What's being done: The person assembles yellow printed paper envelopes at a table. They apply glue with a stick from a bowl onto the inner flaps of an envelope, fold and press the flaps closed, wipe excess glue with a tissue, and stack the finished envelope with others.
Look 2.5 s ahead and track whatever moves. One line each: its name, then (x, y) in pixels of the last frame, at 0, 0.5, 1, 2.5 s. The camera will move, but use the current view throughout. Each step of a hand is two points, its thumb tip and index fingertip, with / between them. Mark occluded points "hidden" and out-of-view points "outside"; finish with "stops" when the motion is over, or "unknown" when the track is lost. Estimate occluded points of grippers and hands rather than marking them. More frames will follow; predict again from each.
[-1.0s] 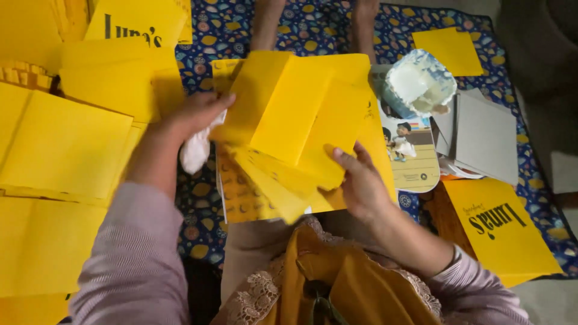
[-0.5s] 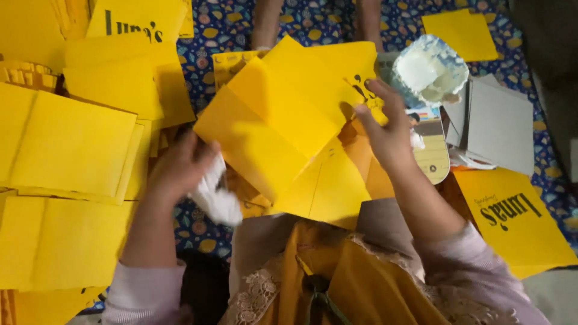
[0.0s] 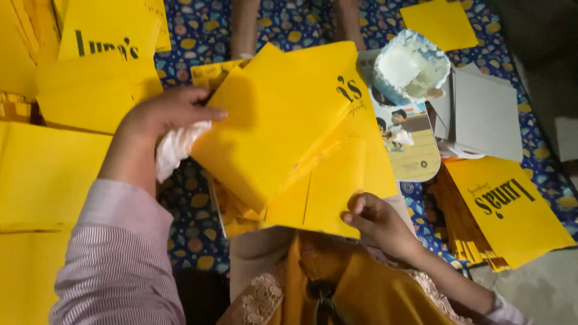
bunch of folded yellow paper sheets: (278, 140) (259, 126) (274, 125) (272, 124)
crumpled white tissue: (176, 147) (180, 180) (249, 219) (363, 125)
left hand: (229, 116)/(214, 101) (213, 148)/(198, 113) (260, 163)/(233, 154) (248, 180)/(235, 165)
right hand: (342, 213)/(351, 209) (339, 112)/(324, 85) (304, 128)/(319, 84) (345, 161)/(361, 116)

